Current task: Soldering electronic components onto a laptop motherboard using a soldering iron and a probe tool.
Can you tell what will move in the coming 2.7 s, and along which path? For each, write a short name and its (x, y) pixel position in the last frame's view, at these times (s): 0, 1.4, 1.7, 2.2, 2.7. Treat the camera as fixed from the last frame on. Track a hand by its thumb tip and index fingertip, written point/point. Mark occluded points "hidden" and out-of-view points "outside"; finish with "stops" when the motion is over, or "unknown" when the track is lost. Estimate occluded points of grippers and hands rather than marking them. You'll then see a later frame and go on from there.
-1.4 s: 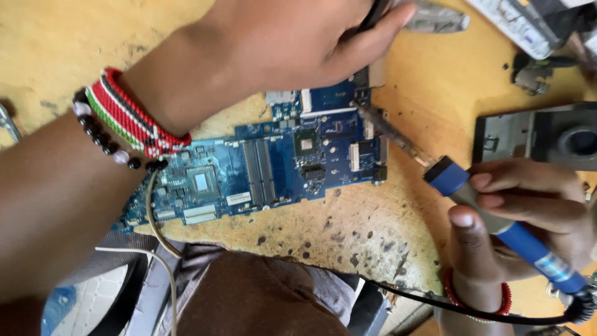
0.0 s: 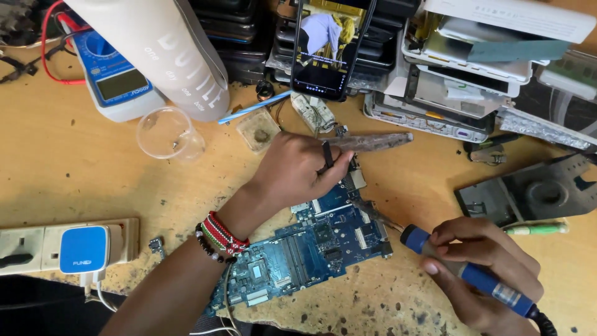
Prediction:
blue soldering iron: (437, 253) (435, 256) (435, 257) (435, 257) (453, 252)
right hand: (420, 255)/(438, 258) (424, 258)/(435, 258) (424, 258)/(435, 257) (425, 257)/(435, 255) (439, 255)/(460, 255)

